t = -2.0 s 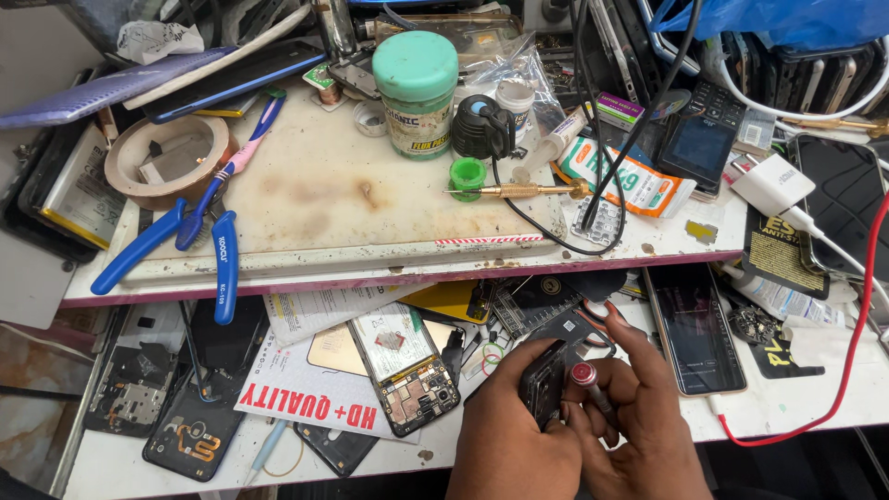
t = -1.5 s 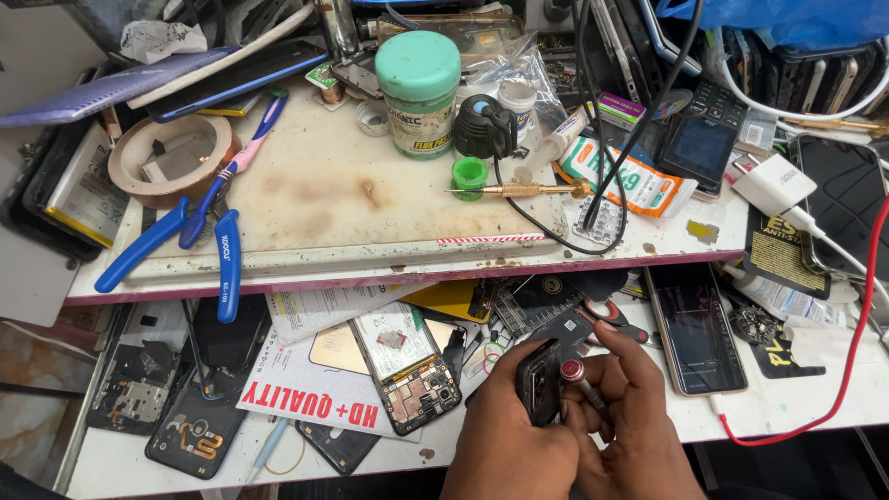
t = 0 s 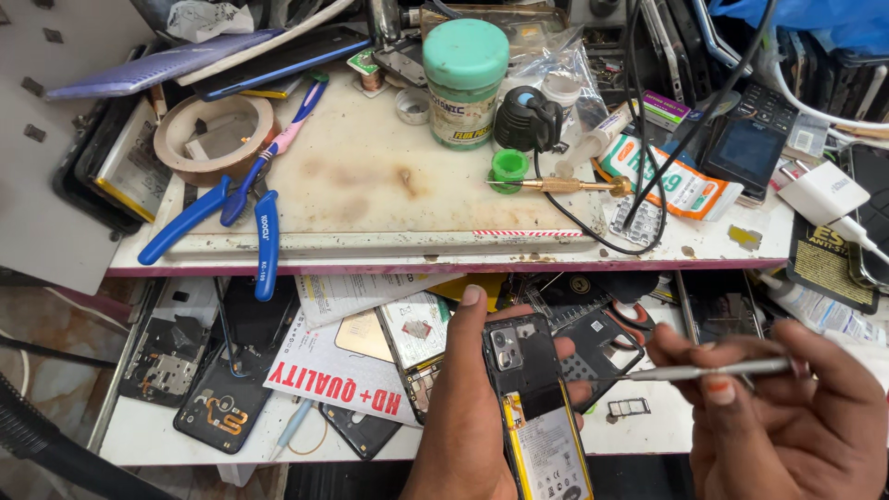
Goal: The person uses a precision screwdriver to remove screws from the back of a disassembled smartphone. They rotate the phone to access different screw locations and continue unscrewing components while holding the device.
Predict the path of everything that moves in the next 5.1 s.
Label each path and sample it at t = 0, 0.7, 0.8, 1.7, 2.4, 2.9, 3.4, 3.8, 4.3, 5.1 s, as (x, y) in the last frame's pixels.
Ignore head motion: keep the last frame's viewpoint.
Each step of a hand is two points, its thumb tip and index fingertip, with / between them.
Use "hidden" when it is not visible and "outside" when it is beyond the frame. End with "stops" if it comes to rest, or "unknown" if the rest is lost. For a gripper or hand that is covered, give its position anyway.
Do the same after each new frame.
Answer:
black smartphone with exposed yellow-edged battery: (536, 414) (556, 415) (556, 415) (570, 421) (571, 422) (575, 405) (591, 411) (593, 411) (593, 411) (603, 411)
silver precision screwdriver with red cap: (702, 371) (666, 404) (666, 403) (674, 407) (678, 408) (687, 412) (710, 430) (711, 437) (714, 436) (722, 438)
left hand: (463, 287)/(525, 311) (508, 292)/(561, 329) (508, 291)/(562, 328) (534, 317)/(571, 344) (536, 323)/(577, 338) (570, 417)/(564, 334) (578, 433)/(596, 336) (578, 432)/(596, 333) (577, 432)/(597, 334) (594, 435)/(606, 333)
right hand: (718, 374)/(774, 336) (691, 415)/(739, 382) (688, 413)/(736, 380) (660, 420)/(716, 376) (663, 419)/(723, 352) (671, 421)/(744, 354) (682, 425)/(789, 356) (688, 439)/(801, 367) (696, 440)/(806, 378) (663, 454)/(777, 383)

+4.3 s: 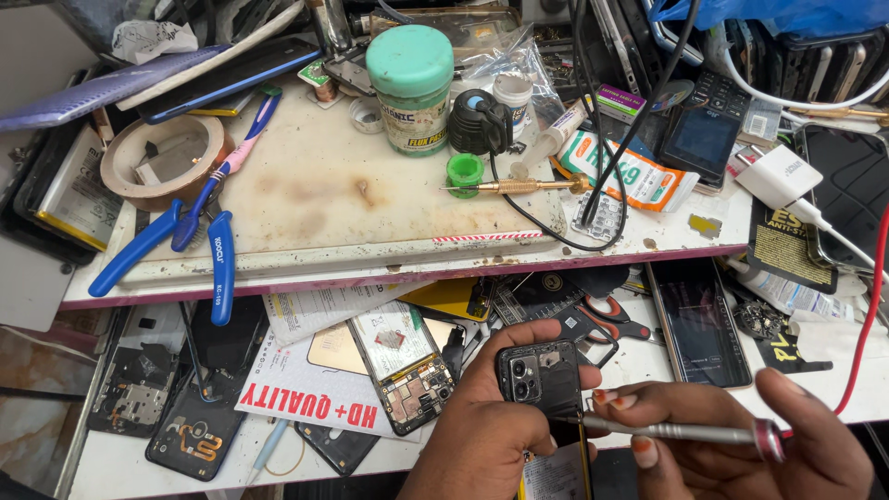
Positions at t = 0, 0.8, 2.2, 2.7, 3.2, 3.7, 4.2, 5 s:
black smartphone with exposed yellow-edged battery: (557, 414) (566, 414) (558, 399) (553, 427) (544, 433) stops
silver precision screwdriver with red cap: (674, 432) (674, 435) (742, 425) (715, 404) (658, 381) (664, 374) stops
left hand: (540, 437)/(559, 335) (557, 439)/(567, 334) (563, 422)/(571, 331) (510, 323)/(582, 336) (520, 338)/(558, 362) (537, 339)/(558, 351) (525, 329)/(560, 365) (528, 338)/(555, 369)
right hand: (658, 437)/(756, 369) (622, 454)/(720, 378) (689, 411)/(723, 381) (700, 397)/(815, 371) (634, 403)/(691, 348) (645, 396)/(704, 321) (638, 389)/(704, 322) (649, 386)/(749, 293)

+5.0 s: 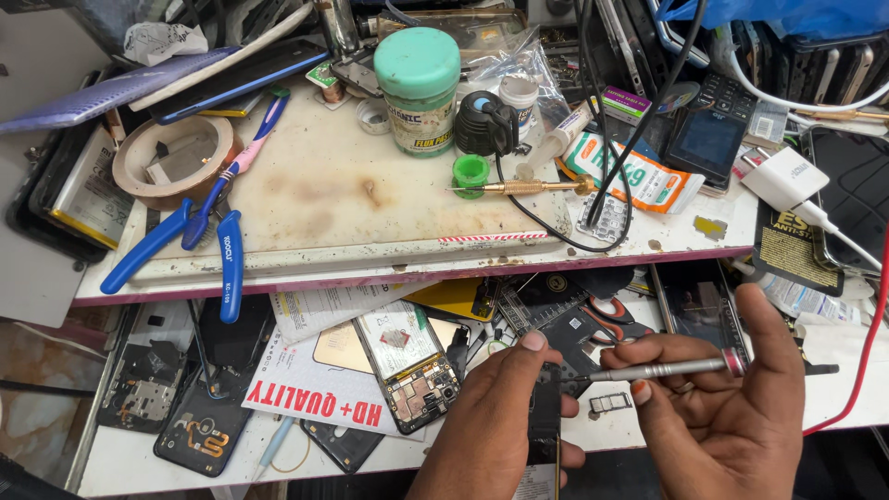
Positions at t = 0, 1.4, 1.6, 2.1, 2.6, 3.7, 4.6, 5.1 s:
black smartphone with exposed yellow-edged battery: (545, 436) hidden hidden (544, 402) hidden (534, 437) (536, 444) (536, 445)
silver precision screwdriver with red cap: (658, 369) (587, 388) (585, 392) (580, 382) (582, 365) (655, 369) stops
left hand: (527, 336)/(554, 368) (545, 362)/(575, 370) (562, 362)/(596, 388) (527, 347)/(531, 349) (504, 329)/(510, 328) (502, 348)/(557, 355) (525, 372)/(559, 367) (526, 371)/(561, 369)
right hand: (647, 385)/(746, 293) (553, 400)/(610, 298) (557, 407)/(608, 310) (555, 398)/(588, 295) (579, 385)/(586, 304) (682, 374)/(744, 356) (641, 382)/(701, 318) (639, 372)/(712, 312)

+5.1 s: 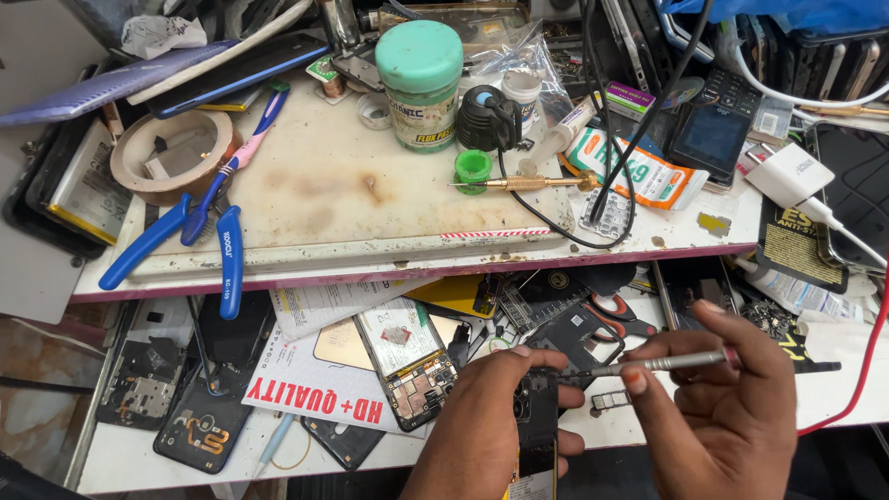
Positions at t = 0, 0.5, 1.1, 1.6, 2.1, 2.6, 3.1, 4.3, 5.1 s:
black smartphone with exposed yellow-edged battery: (536, 442) (537, 441) (534, 434) (545, 426) (553, 426) hidden hidden (535, 429) (523, 427)
silver precision screwdriver with red cap: (657, 364) (658, 366) (671, 361) (595, 380) (592, 381) (580, 379) (587, 358) (682, 400) (652, 401)
left hand: (526, 367)/(561, 365) (521, 358)/(563, 363) (510, 341)/(541, 347) (534, 357)/(553, 363) (545, 367)/(569, 371) (545, 365)/(575, 393) (492, 331)/(504, 329) (492, 336)/(558, 335) (481, 338)/(537, 337)
right hand: (640, 368)/(714, 307) (641, 372)/(717, 308) (663, 372)/(725, 305) (568, 407)/(599, 307) (576, 407)/(610, 305) (553, 404)/(596, 306) (565, 375)/(601, 289) (721, 385)/(774, 376) (637, 401)/(704, 351)

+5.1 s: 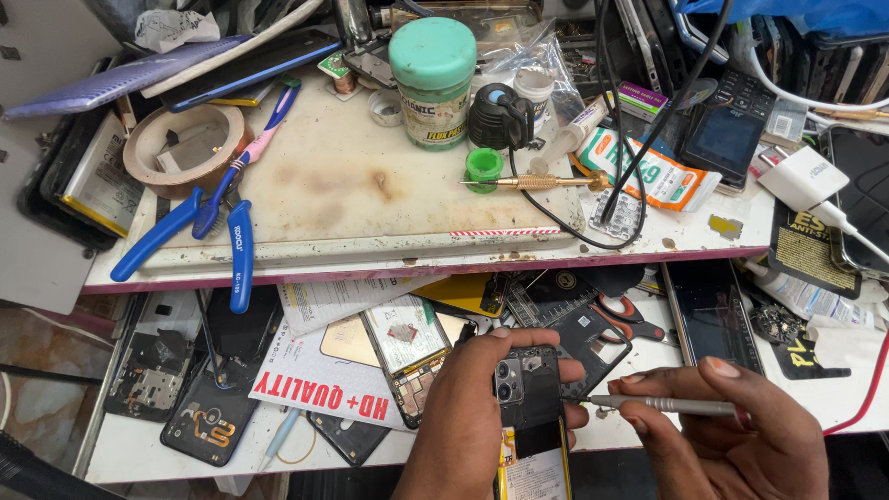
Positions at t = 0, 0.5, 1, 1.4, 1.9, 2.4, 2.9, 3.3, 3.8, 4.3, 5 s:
black smartphone with exposed yellow-edged battery: (532, 428) (534, 429) (534, 429) (533, 430) (535, 431) (534, 431) (532, 429) (532, 429) (530, 428) (537, 417) (535, 407)
silver precision screwdriver with red cap: (664, 404) (655, 400) (648, 386) (646, 378) (646, 386) (647, 386) (647, 382) (646, 384) (671, 370) (586, 387) (576, 398)
left hand: (491, 337)/(547, 338) (498, 338)/(549, 339) (495, 336)/(544, 342) (498, 337)/(551, 346) (507, 330)/(548, 343) (505, 332)/(550, 344) (502, 332)/(549, 341) (499, 333)/(546, 338) (501, 331)/(545, 336) (509, 332)/(544, 338) (507, 337)/(546, 345)
right hand: (649, 404)/(719, 355) (648, 405)/(694, 357) (634, 396)/(698, 339) (631, 400)/(679, 334) (635, 395)/(685, 337) (633, 399)/(696, 336) (621, 401)/(695, 327) (627, 389)/(707, 322) (672, 375)/(751, 314) (566, 419)/(616, 312) (564, 418)/(613, 321)

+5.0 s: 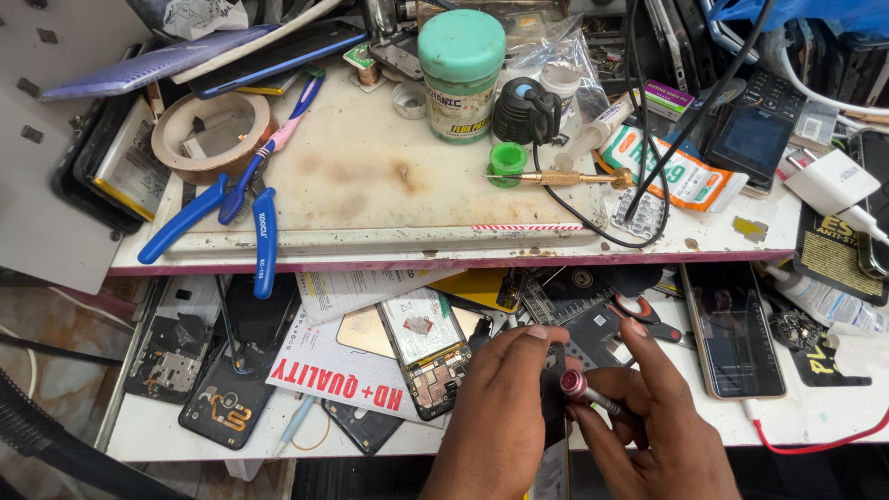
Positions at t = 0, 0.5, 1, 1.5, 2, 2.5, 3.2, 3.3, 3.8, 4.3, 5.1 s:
black smartphone with exposed yellow-edged battery: (554, 403) (567, 409) hidden hidden hidden (543, 411) (570, 433) (568, 434) (569, 436) (581, 442) (576, 438)
silver precision screwdriver with red cap: (594, 396) (598, 390) (598, 388) (594, 390) (595, 363) (634, 332) (705, 390) (702, 389) (678, 398) (681, 391) (692, 383)
left hand: (528, 332)/(567, 342) (552, 345)/(583, 367) (561, 345)/(576, 400) (561, 349)/(576, 388) (519, 316)/(544, 320) (518, 327)/(548, 329) (547, 333)/(603, 346) (542, 341)/(595, 356) (604, 422)/(587, 351) (569, 333)/(602, 377) (559, 330)/(597, 374)
right hand: (582, 416)/(635, 319) (587, 424)/(627, 306) (584, 417)/(616, 311) (582, 413)/(633, 317) (588, 387)/(621, 289) (628, 357)/(658, 275) (722, 388)/(784, 345) (721, 388)/(782, 347) (683, 395)/(743, 359) (665, 402)/(717, 356) (669, 397)/(735, 342)

